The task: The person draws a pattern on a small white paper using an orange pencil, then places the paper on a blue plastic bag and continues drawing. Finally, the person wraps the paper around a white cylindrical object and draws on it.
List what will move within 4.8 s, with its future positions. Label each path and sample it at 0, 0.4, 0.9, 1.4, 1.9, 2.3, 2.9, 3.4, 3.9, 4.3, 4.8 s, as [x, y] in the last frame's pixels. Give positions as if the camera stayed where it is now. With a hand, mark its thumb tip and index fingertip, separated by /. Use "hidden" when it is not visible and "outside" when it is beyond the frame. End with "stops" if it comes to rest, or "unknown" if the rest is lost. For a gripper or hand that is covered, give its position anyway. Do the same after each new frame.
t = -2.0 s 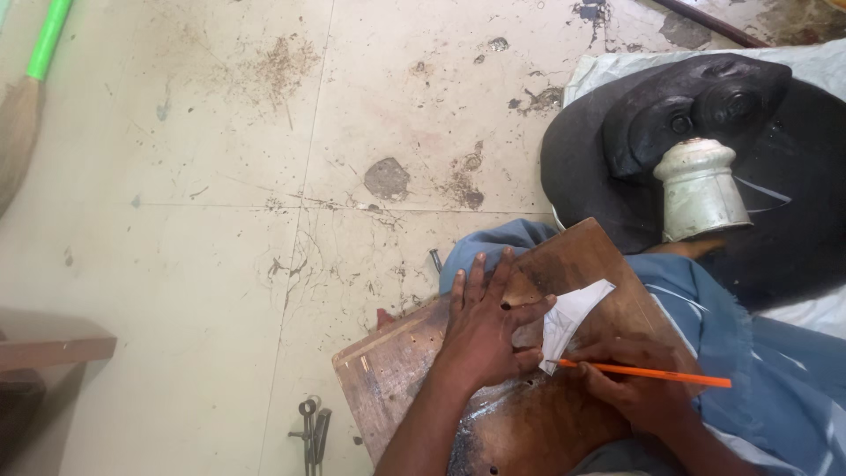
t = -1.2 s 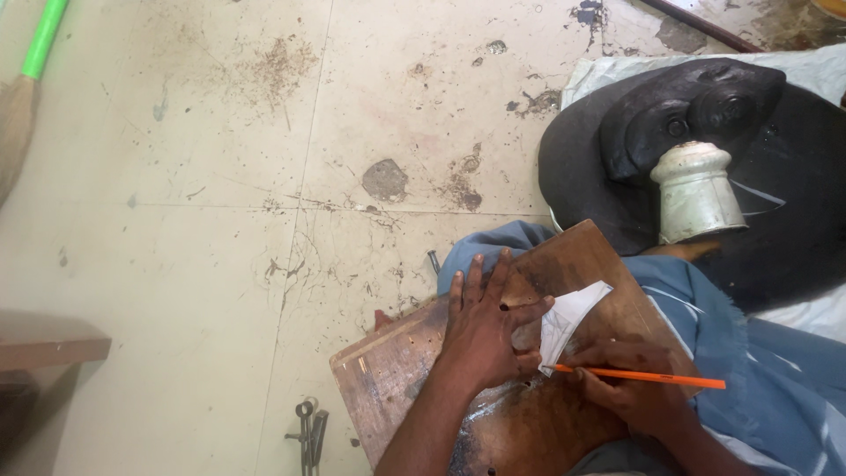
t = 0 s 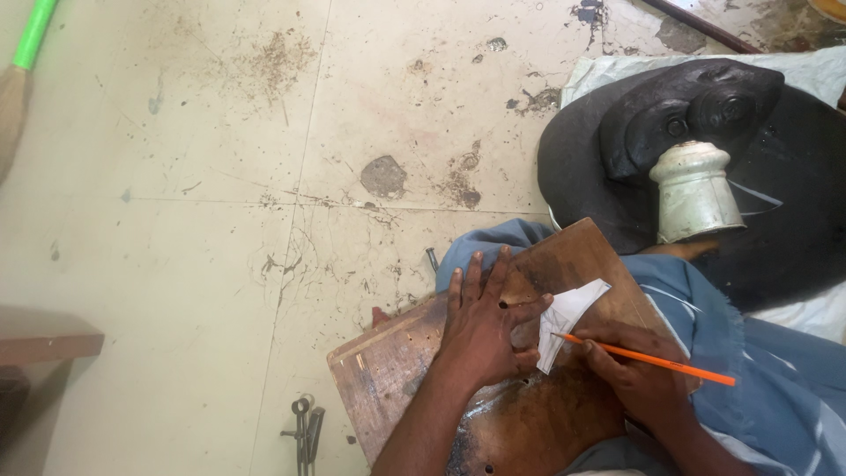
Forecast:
orange pencil: [644, 357] [647, 355] [638, 352] [633, 353] [643, 354] [676, 353] [691, 350] [682, 351] [676, 348] [643, 341] [632, 361]
left hand: [538, 367]/[545, 307] [538, 368]/[547, 304] [538, 369]/[548, 304] [536, 369]/[546, 307] [539, 372]/[547, 306] [539, 370]/[548, 296] [535, 376]/[527, 267] [535, 374]/[554, 289] [541, 372]/[548, 289] [539, 366]/[537, 264] [509, 337]/[498, 301]
right hand: [588, 343]/[582, 332] [593, 347]/[585, 335] [585, 343]/[579, 331] [582, 347]/[575, 334] [590, 352]/[579, 340] [625, 361]/[618, 354] [656, 350]/[641, 343] [637, 346]/[620, 333] [624, 341]/[605, 332] [606, 318]/[601, 288] [604, 344]/[602, 315]

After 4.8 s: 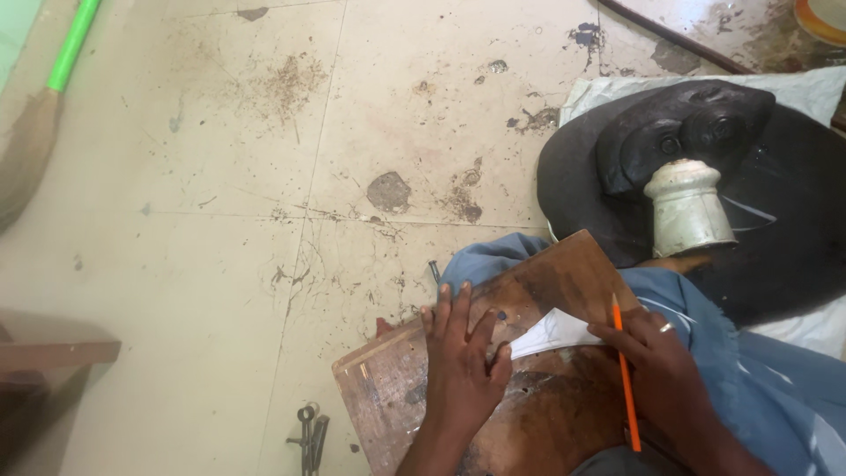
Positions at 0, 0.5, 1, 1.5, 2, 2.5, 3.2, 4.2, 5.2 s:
orange pencil: [625, 373] [631, 372] [635, 361] [643, 362] [609, 350] [613, 356] [620, 357] [612, 354] [610, 355]
left hand: [504, 349]/[493, 314] [511, 362]/[499, 339] [510, 359]/[505, 343] [511, 358]/[505, 343] [512, 359]/[504, 344] [513, 358]/[504, 345] [516, 361]/[505, 347] [517, 375]/[514, 379] [509, 367]/[510, 366]
right hand: [597, 356]/[595, 328] [605, 357]/[602, 327] [615, 344]/[613, 319] [607, 341]/[611, 312] [571, 351]/[574, 299] [572, 349]/[575, 309] [581, 342]/[577, 315] [577, 334]/[573, 312] [575, 339]/[570, 317]

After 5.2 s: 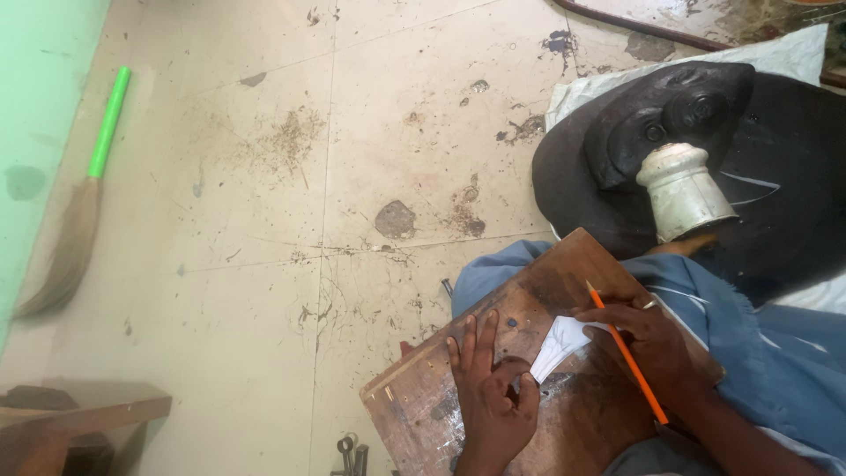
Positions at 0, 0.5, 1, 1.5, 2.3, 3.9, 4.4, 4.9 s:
orange pencil: [627, 352] [627, 352] [634, 356] [640, 352] [676, 380] outside outside outside
small white paper cutout: [562, 341] [562, 340] [563, 343] [565, 352] [604, 339] hidden hidden [698, 272]
left hand: [524, 376]/[525, 375] [522, 375]/[522, 375] [535, 376]/[512, 343] [553, 376]/[531, 323] [588, 361]/[568, 311] [682, 240]/[628, 185] [709, 236]/[641, 172] [774, 289]/[679, 190]
right hand: [589, 340]/[580, 318] [591, 338]/[581, 317] [588, 343]/[580, 316] [594, 344]/[594, 319] [634, 371]/[632, 338] outside outside outside

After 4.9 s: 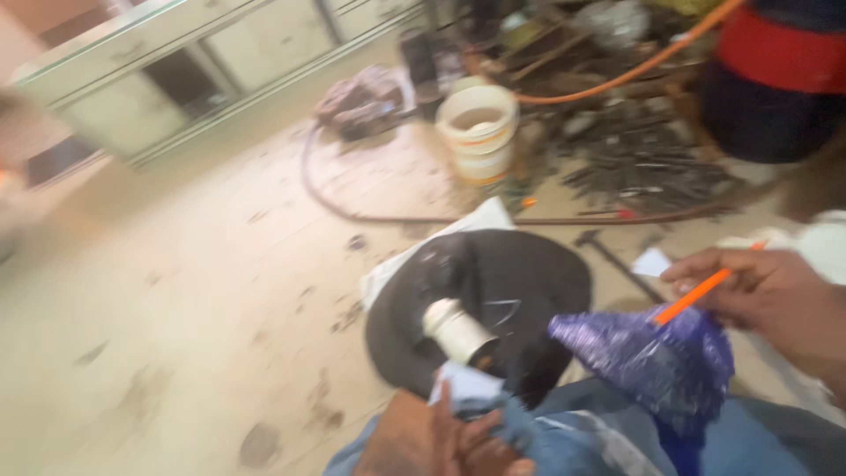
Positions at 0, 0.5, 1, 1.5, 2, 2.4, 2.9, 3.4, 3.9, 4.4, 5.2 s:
orange pencil: [709, 284] [533, 385] [529, 418] [537, 382] outside outside [499, 450] [494, 435] [495, 445] [494, 448] [580, 405]
small white paper cutout: [468, 383] [423, 380] [392, 428] [318, 423] [341, 414] [417, 470] outside [457, 473] outside outside [539, 421]
blue plastic-like sheet: [658, 370] [472, 416] [462, 431] [433, 455] outside [446, 465] outside outside outside outside outside
left hand: [506, 380]/[440, 328] [464, 427]/[407, 389] outside/[382, 432] outside/[312, 416] outside/[345, 405] outside/[397, 452] outside/[405, 436] outside/[417, 443] outside outside outside
right hand: [690, 294]/[671, 281] [517, 404]/[506, 381] [503, 438]/[502, 391] [522, 398]/[519, 386] [515, 452]/[514, 452] outside [484, 468]/[473, 447] [479, 458]/[473, 435] [473, 465]/[473, 440] [477, 470]/[474, 443] [544, 421]/[540, 401]

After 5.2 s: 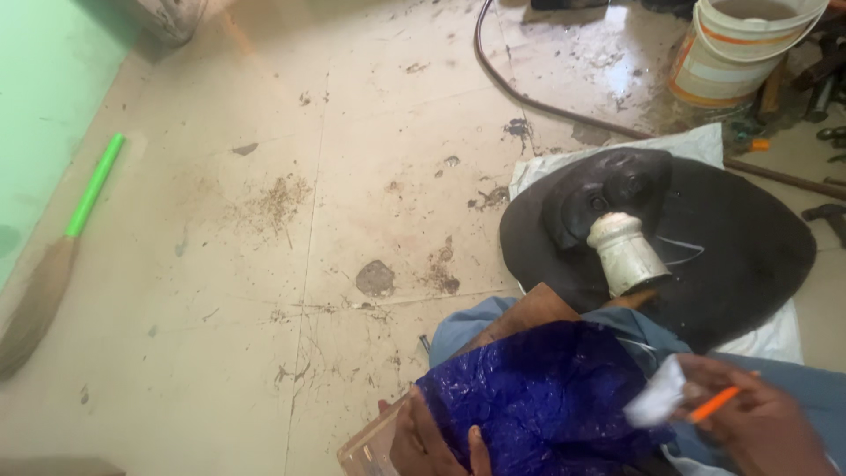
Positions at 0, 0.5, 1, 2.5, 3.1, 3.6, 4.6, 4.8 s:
orange pencil: [720, 399] [613, 401] [601, 398] [677, 322] outside [660, 406] [664, 357] [647, 385]
small white paper cutout: [657, 394] [567, 413] [559, 414] [614, 337] [622, 475] [607, 431] [534, 389] [534, 388]
blue plastic-like sheet: [531, 402] [530, 396] [518, 387] [534, 343] [553, 382] [540, 386] [534, 386] [532, 389]
left hand: [475, 431]/[422, 398] [493, 452]/[415, 405] [464, 430]/[436, 389] [476, 302]/[442, 245] [481, 406]/[492, 390] [525, 419]/[521, 384] [525, 403]/[533, 390] [524, 408]/[537, 402]
right hand: [666, 396]/[664, 376] [584, 410]/[575, 386] [576, 405]/[568, 384] [669, 313]/[649, 307] [642, 465]/[633, 446] [650, 415]/[638, 398] [650, 349]/[602, 358] [603, 372]/[580, 372]

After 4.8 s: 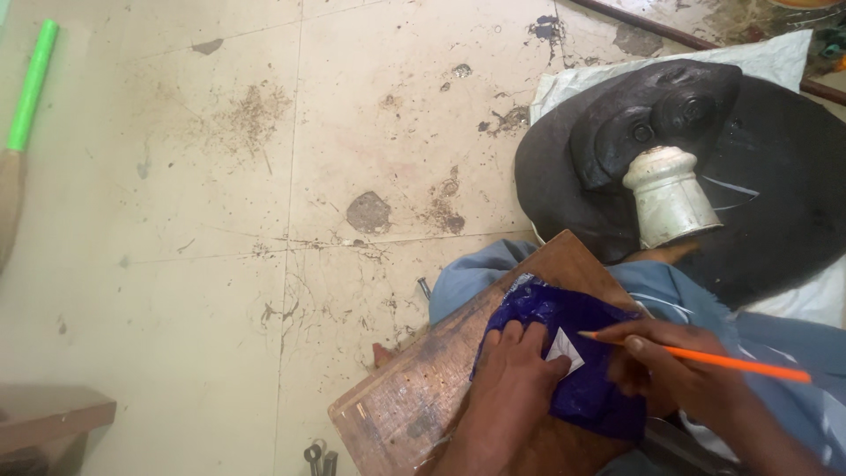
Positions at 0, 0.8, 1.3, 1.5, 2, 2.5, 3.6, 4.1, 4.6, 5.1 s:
orange pencil: [695, 356] [653, 346] [648, 347] [649, 346] [644, 347] [647, 349] [644, 350] [640, 348] [641, 346] [653, 338]
left hand: [551, 375]/[565, 367] [554, 386]/[564, 359] [552, 385]/[563, 357] [551, 385]/[564, 357] [550, 387]/[562, 356] [550, 387]/[561, 359] [547, 392]/[559, 361] [546, 391]/[559, 361] [543, 393]/[559, 361] [540, 398]/[557, 363]
right hand: [644, 338]/[614, 332] [584, 344]/[584, 335] [580, 344]/[581, 335] [582, 343]/[580, 335] [580, 346]/[578, 337] [582, 344]/[578, 333] [581, 350]/[576, 341] [582, 353]/[578, 346] [582, 353]/[578, 344] [592, 357]/[590, 349]

